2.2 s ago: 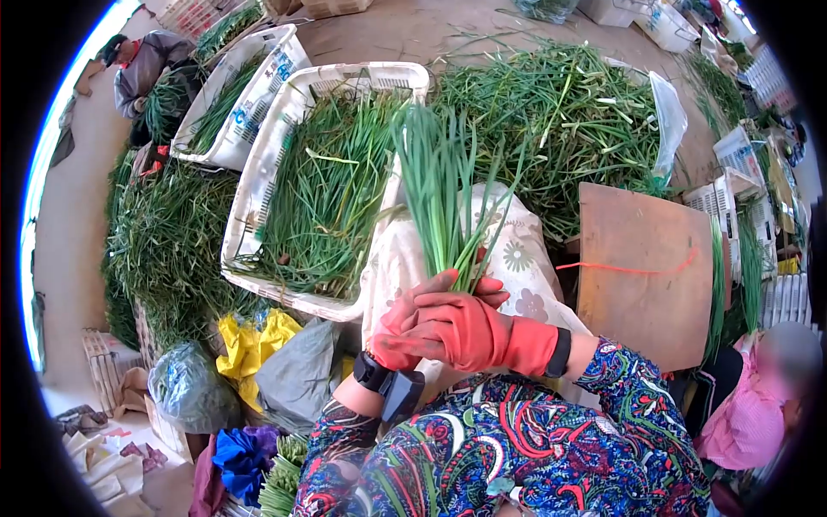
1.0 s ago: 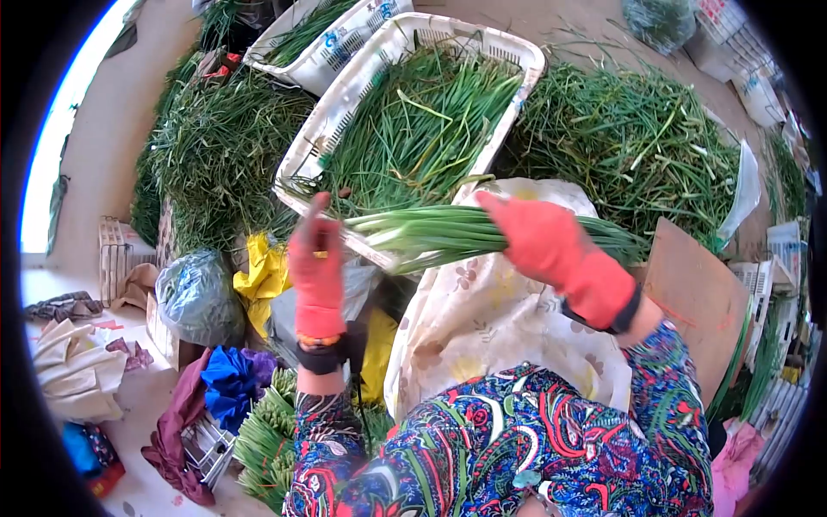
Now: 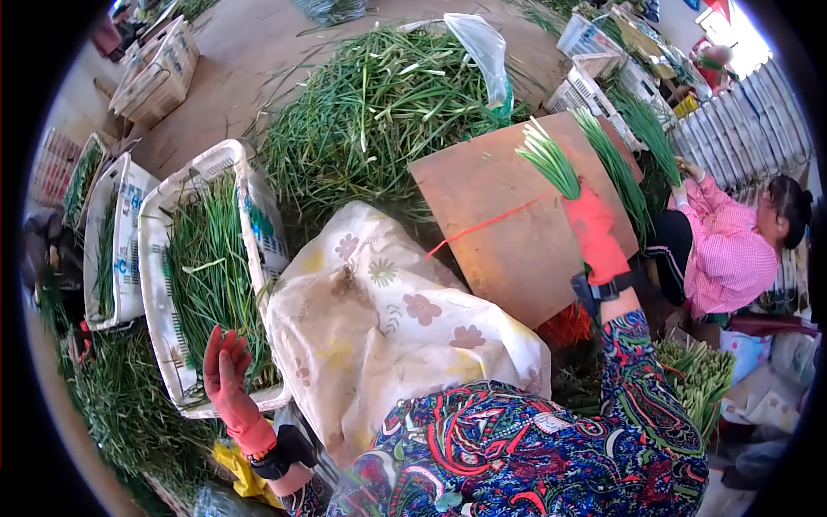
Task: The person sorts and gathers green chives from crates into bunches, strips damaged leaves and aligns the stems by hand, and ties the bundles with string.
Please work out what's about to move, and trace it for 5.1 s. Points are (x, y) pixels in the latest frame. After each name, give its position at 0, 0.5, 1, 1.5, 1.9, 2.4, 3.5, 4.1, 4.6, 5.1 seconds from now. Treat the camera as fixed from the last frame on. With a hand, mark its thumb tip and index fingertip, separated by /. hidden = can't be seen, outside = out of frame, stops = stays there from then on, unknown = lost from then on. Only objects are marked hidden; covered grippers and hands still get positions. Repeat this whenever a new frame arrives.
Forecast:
small bunch of green chives: (578, 200) (557, 196) (567, 204) stops
thick bunch of green chives: hidden hidden hidden (223, 212) (225, 219) (207, 232) (167, 248) (135, 142) (241, 416) (286, 351)
left hand: (221, 352)/(216, 330) (222, 344)/(216, 323) (214, 291)/(208, 280) (253, 221)/(220, 208) (221, 231)/(199, 215) (205, 238)/(192, 230) (206, 256)/(175, 243) (199, 387)/(173, 371) (199, 423)/(250, 370) (241, 369)/(320, 336)
right hand: (559, 195)/(576, 178) (545, 204)/(579, 181) (301, 195)/(314, 174) (272, 176)/(275, 179) (275, 178)/(277, 181) (226, 163)/(225, 174) (152, 261)/(145, 223) unknown

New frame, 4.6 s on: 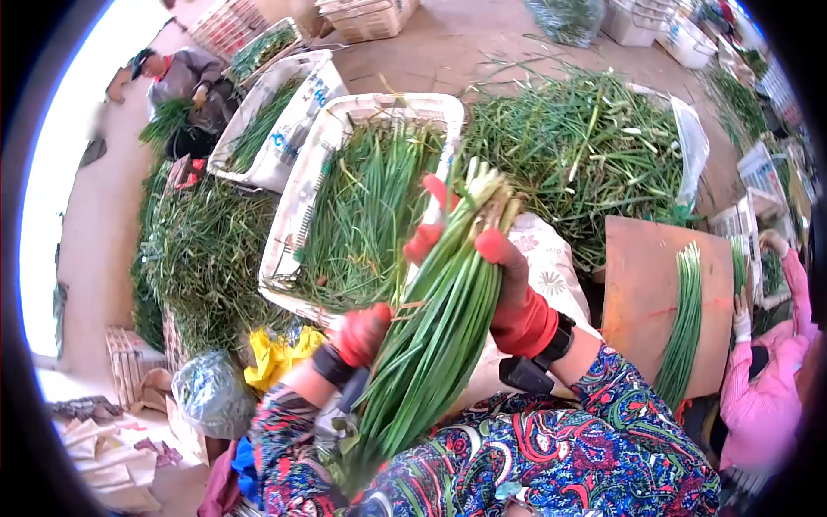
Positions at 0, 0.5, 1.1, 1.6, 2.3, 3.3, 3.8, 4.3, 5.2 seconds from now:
thick bunch of green chives: (433, 323) (473, 296) (446, 231) (493, 223) (435, 284) (440, 286) (437, 285) (436, 286) (442, 284)
left hand: (379, 308)/(440, 293) (437, 288)/(494, 301) (438, 195)/(450, 185) (475, 319)/(478, 285) (401, 377)/(405, 365) (409, 371)/(409, 370) (403, 373)/(403, 374) (406, 372)/(408, 371) (412, 375)/(412, 365)
right hand: (493, 234)/(433, 196) (529, 159)/(491, 160) (474, 230)/(445, 227) (501, 203)/(468, 202) (516, 191)/(501, 189) (513, 282)/(515, 275) (533, 249)/(530, 223) (540, 219)/(530, 226) (499, 200)/(494, 199)

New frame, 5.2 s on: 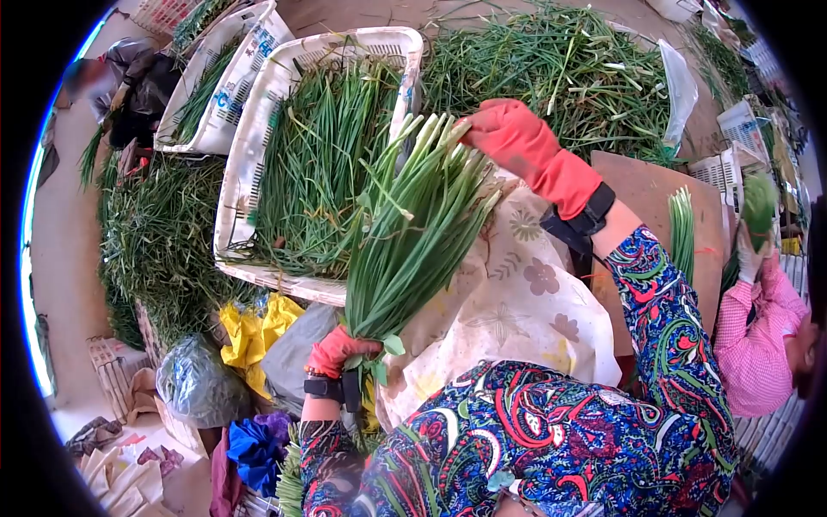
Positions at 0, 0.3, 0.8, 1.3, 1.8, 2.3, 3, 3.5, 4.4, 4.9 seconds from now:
thick bunch of green chives: (404, 237) (406, 237) (401, 245) (409, 240) (403, 241) (407, 241) (403, 275) (413, 250) (407, 256) (404, 249)
left hand: (379, 347)/(379, 335) (380, 349)/(379, 335) (385, 352)/(382, 327) (381, 348)/(382, 333) (384, 350)/(383, 330) (385, 349)/(383, 328) (388, 347)/(384, 324) (386, 347)/(380, 321) (390, 348)/(385, 319) (389, 349)/(387, 325)
right hand: (467, 131)/(460, 130) (624, 36)/(619, 27) (442, 191)/(452, 186) (576, 57)/(576, 50) (439, 155)/(440, 154) (603, 56)/(583, 62) (435, 214)/(421, 233) (466, 146)/(452, 133) (431, 220)/(441, 211) (541, 183)/(517, 205)

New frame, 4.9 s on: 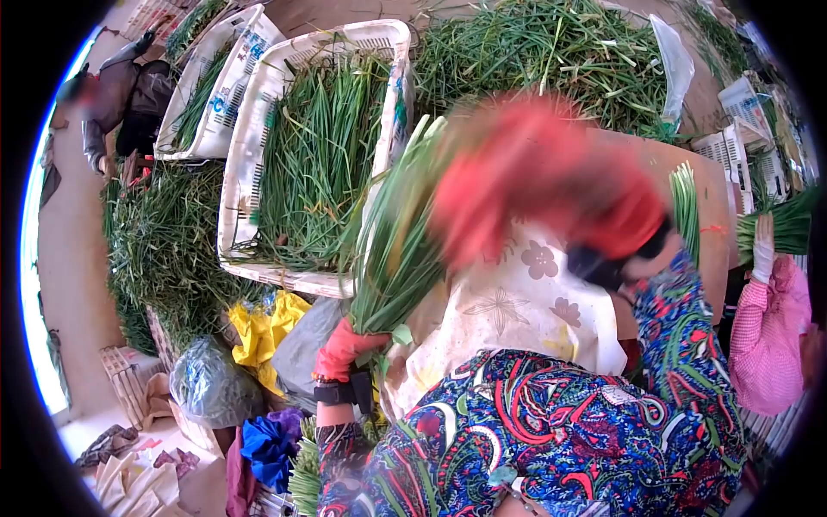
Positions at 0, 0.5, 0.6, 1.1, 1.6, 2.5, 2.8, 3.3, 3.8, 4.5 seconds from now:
thick bunch of green chives: (398, 239) (410, 239) (410, 241) (410, 238) (404, 238) (407, 234) (430, 236) (458, 251) (414, 275) (413, 274)
left hand: (387, 340)/(385, 316) (388, 338)/(382, 311) (388, 338)/(382, 311) (388, 339)/(385, 316) (385, 341)/(382, 322) (383, 338)/(381, 323) (375, 341)/(371, 294) (382, 287)/(394, 233) (385, 325)/(407, 315) (386, 337)/(394, 317)
right hand: (503, 155)/(482, 181) (436, 162)/(439, 133) (438, 169)/(443, 147) (539, 53)/(544, 52) (462, 176)/(465, 186) (488, 197)/(462, 215) (485, 177)/(449, 177) (498, 152)/(417, 163) (554, 145)/(531, 133) (440, 221)/(449, 192)

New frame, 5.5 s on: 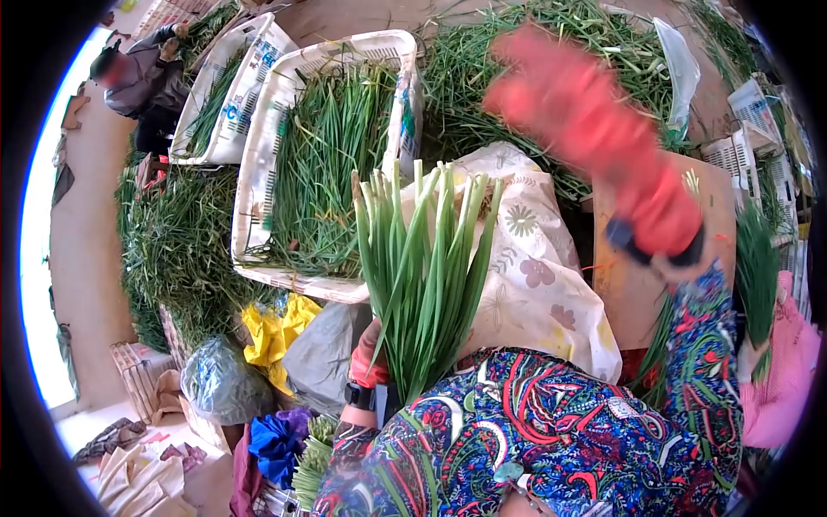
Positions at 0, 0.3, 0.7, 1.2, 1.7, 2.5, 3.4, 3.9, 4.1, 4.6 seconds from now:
thick bunch of green chives: (420, 282) (421, 287) (450, 284) (446, 300) (451, 280) (462, 284) (473, 283) (476, 284) (483, 284) (484, 297)
left hand: (384, 330)/(395, 316) (396, 339)/(405, 320) (426, 352)/(433, 319) (424, 347)/(434, 313) (434, 349)/(437, 313) (445, 343)/(438, 297) (447, 343)/(441, 298) (454, 346)/(445, 299) (457, 348)/(451, 299) (462, 350)/(456, 296)
right hand: (503, 155)/(510, 135) (440, 241)/(427, 222) (499, 86)/(499, 78) (435, 294)/(403, 263) (502, 96)/(497, 107) (537, 60)/(530, 56) (528, 124)/(518, 127) (482, 206)/(473, 205) (555, 90)/(551, 78) (487, 223)/(484, 228)

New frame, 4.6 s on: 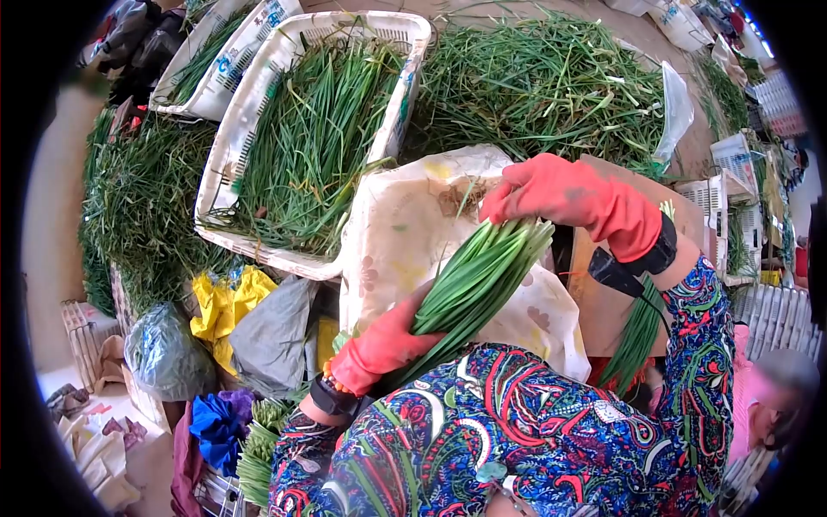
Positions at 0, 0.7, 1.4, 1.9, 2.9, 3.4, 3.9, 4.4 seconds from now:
thick bunch of green chives: (473, 287) (456, 271) (440, 279) (446, 280) (440, 258) (550, 19) outside (465, 152)
left hand: (446, 340)/(442, 283) (417, 330)/(419, 295) (393, 311)/(405, 306) (412, 322)/(415, 298) (412, 290)/(422, 275) (317, 145)/(274, 68) (442, 214)/(434, 171) (420, 205)/(468, 219)
right hand: (499, 208)/(491, 214) (664, 43)/(651, 32) (454, 188)/(436, 162) (447, 176)/(433, 180) (444, 135)/(419, 111) unknown

